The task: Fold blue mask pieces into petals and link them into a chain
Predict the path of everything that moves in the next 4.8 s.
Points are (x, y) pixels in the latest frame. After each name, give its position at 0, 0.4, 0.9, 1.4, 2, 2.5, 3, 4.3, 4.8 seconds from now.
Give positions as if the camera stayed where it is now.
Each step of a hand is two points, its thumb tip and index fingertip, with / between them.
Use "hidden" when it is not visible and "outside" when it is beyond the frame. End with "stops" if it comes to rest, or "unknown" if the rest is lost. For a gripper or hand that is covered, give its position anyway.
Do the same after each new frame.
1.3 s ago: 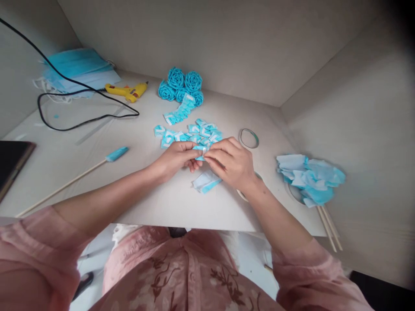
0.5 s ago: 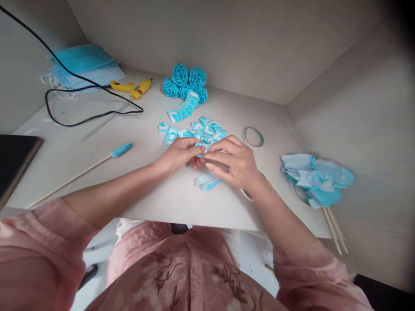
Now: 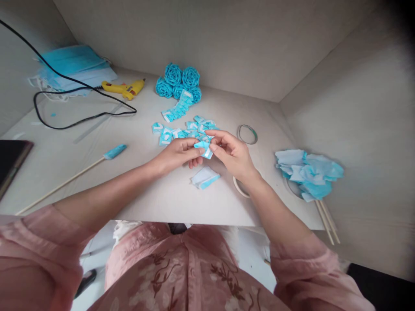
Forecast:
folded blue mask petal: (205, 149) (205, 140) (205, 140) (202, 139) (200, 140) (202, 141) (202, 144) (203, 147) (197, 145)
left hand: (209, 153)/(202, 157) (203, 145)/(196, 149) (203, 145)/(196, 151) (201, 141)/(197, 149) (200, 140)/(197, 148) (200, 142)/(198, 149) (201, 143)/(200, 151) (204, 144)/(201, 150) (200, 140)/(198, 146)
right hand: (209, 146)/(204, 134) (209, 145)/(205, 130) (207, 147)/(205, 129) (223, 140)/(218, 137) (225, 156)/(224, 160) (226, 155)/(223, 158) (220, 136)/(215, 138) (212, 145)/(210, 153) (206, 152)/(200, 143)

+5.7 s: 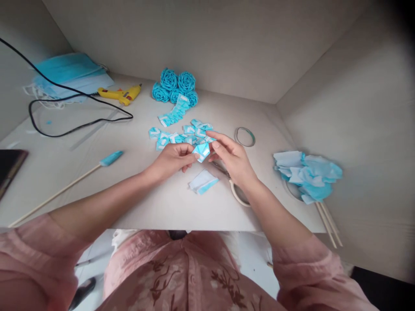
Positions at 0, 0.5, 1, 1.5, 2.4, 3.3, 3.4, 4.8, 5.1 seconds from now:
folded blue mask petal: (202, 152) (202, 152) (200, 144) (221, 134) (222, 143) stops
thin white tape roll: (244, 137) (244, 137) (244, 137) hidden hidden (245, 137) (244, 134) (210, 152) (207, 158)
left hand: (202, 156)/(193, 162) (202, 153)/(196, 156) (196, 145)/(188, 145) (191, 147)/(194, 139) (210, 193)/(201, 185) (208, 176)/(206, 176) (206, 171)/(211, 166) (198, 150)/(191, 162) (203, 158)/(202, 163)
right hand: (211, 143)/(203, 134) (207, 147)/(206, 136) (219, 136)/(216, 128) (224, 135)/(220, 129) (235, 133)/(228, 124) (243, 144)/(243, 141) (241, 140)/(244, 142) (228, 148)/(215, 150) (213, 157)/(204, 154)

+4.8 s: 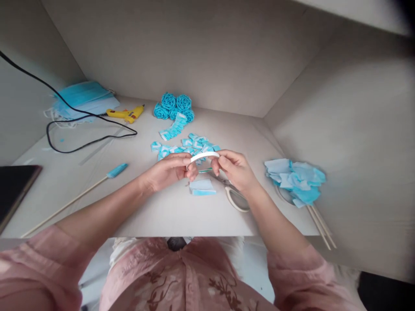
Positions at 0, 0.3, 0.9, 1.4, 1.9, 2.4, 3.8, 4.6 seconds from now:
thin white tape roll: (205, 162) (203, 167) (198, 156) (194, 149) (192, 151) (193, 154) (206, 160) (197, 158)
white-handled scissors: (231, 190) (231, 190) (230, 188) (229, 184) (245, 182) (225, 192) (220, 189) (220, 198)
left hand: (195, 160)/(189, 171) (199, 167)/(199, 172) (191, 151)/(190, 163) (192, 154)/(198, 151) (189, 147)/(195, 155) (188, 145)/(201, 151) (201, 165)/(194, 175) (191, 149)/(188, 170)
right hand: (220, 158)/(210, 160) (209, 166)/(201, 164) (240, 186)/(235, 180) (238, 191)/(234, 178) (257, 190)/(237, 169) (254, 198)/(207, 190) (229, 184)/(204, 193) (233, 193)/(206, 204)

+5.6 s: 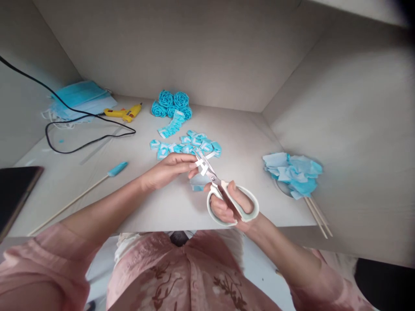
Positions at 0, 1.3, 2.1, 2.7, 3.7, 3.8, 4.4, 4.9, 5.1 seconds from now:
white-handled scissors: (221, 188) (211, 218) (219, 193) (219, 190) (226, 194) (228, 195) (223, 195) (218, 190) (216, 189)
left hand: (198, 165)/(193, 176) (199, 159)/(199, 168) (196, 155)/(202, 170) (196, 165)/(186, 178) (202, 168)/(195, 182) (202, 167)/(197, 181) (194, 153)/(199, 164) (198, 156)/(193, 171) (198, 157)/(188, 173)
right hand: (230, 180)/(209, 194) (205, 251)/(195, 221) (231, 191)/(207, 204) (230, 181)/(205, 198) (239, 191)/(214, 204) (241, 191)/(215, 205) (231, 203)/(206, 200) (225, 190)/(200, 193) (226, 186)/(198, 191)

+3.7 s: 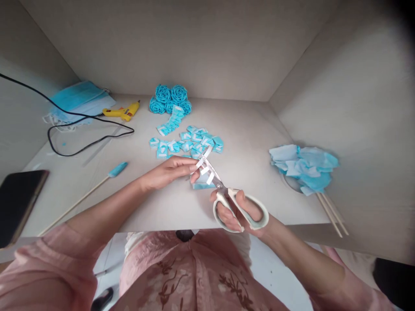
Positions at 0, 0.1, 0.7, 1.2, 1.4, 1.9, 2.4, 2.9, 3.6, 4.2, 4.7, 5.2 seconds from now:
thin white tape roll: (204, 158) (207, 159) (201, 152) (204, 156) (203, 157) (203, 156) (207, 159) (210, 165) (189, 148) (190, 148) (193, 150) (195, 148)
white-handled scissors: (226, 194) (228, 194) (223, 194) (217, 190) (215, 188) (217, 187) (221, 193) (204, 216) (215, 181) (211, 179) (209, 175) (212, 174)
left hand: (200, 166)/(193, 181) (199, 165)/(195, 179) (191, 151)/(197, 162) (194, 154)/(191, 169) (195, 155)/(186, 172) (194, 154)/(187, 172) (198, 165)/(188, 177) (201, 167)/(202, 175) (184, 143)/(172, 162) (182, 140)/(181, 163) (186, 148)/(185, 164) (186, 152)/(186, 165)
right hand: (240, 191)/(214, 204) (242, 191)/(215, 205) (231, 204)/(205, 199) (225, 189)/(199, 192) (226, 185)/(197, 190) (228, 177)/(199, 194) (232, 184)/(207, 202) (199, 237)/(197, 217) (232, 175)/(197, 187) (225, 176)/(192, 186) (223, 168)/(188, 180) (224, 161)/(196, 184)

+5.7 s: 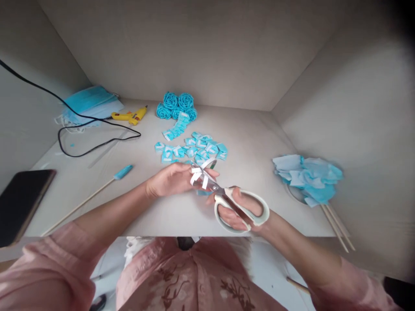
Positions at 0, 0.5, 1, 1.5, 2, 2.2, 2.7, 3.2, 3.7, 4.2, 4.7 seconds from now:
thin white tape roll: (206, 167) (209, 180) (233, 172) (252, 158) (247, 163) stops
white-handled scissors: (224, 195) (229, 215) (225, 269) (298, 223) (241, 194) (237, 206) (248, 185) (245, 186) (236, 182) (232, 193) (232, 193)
flat blue-white mask piece: (203, 191) (203, 191) (203, 191) (203, 191) (203, 191) (203, 191) (203, 191) (203, 191) (203, 191) (203, 191) (198, 167)
pile of folded blue petals: (191, 149) (191, 149) (191, 149) (191, 149) (191, 149) (191, 149) (191, 149) (182, 147) (175, 155) (176, 157) (170, 153)
left hand: (192, 163)/(209, 182) (212, 182)/(209, 186) (236, 170)/(232, 177) (243, 162)/(245, 168) (244, 215)/(240, 200) (236, 229)/(238, 212) (215, 190)/(219, 184) (226, 161)/(230, 155) (195, 161)/(194, 161) (196, 155)/(196, 157) (187, 145)/(196, 147)
right hand: (234, 188)/(209, 207) (235, 223)/(215, 223) (230, 273)/(230, 272) (334, 230)/(275, 211) (248, 197)/(237, 188) (248, 210)/(235, 197) (262, 186)/(253, 180) (255, 182)/(249, 180) (246, 174)/(243, 176) (219, 183)/(215, 184) (205, 164)/(204, 166)

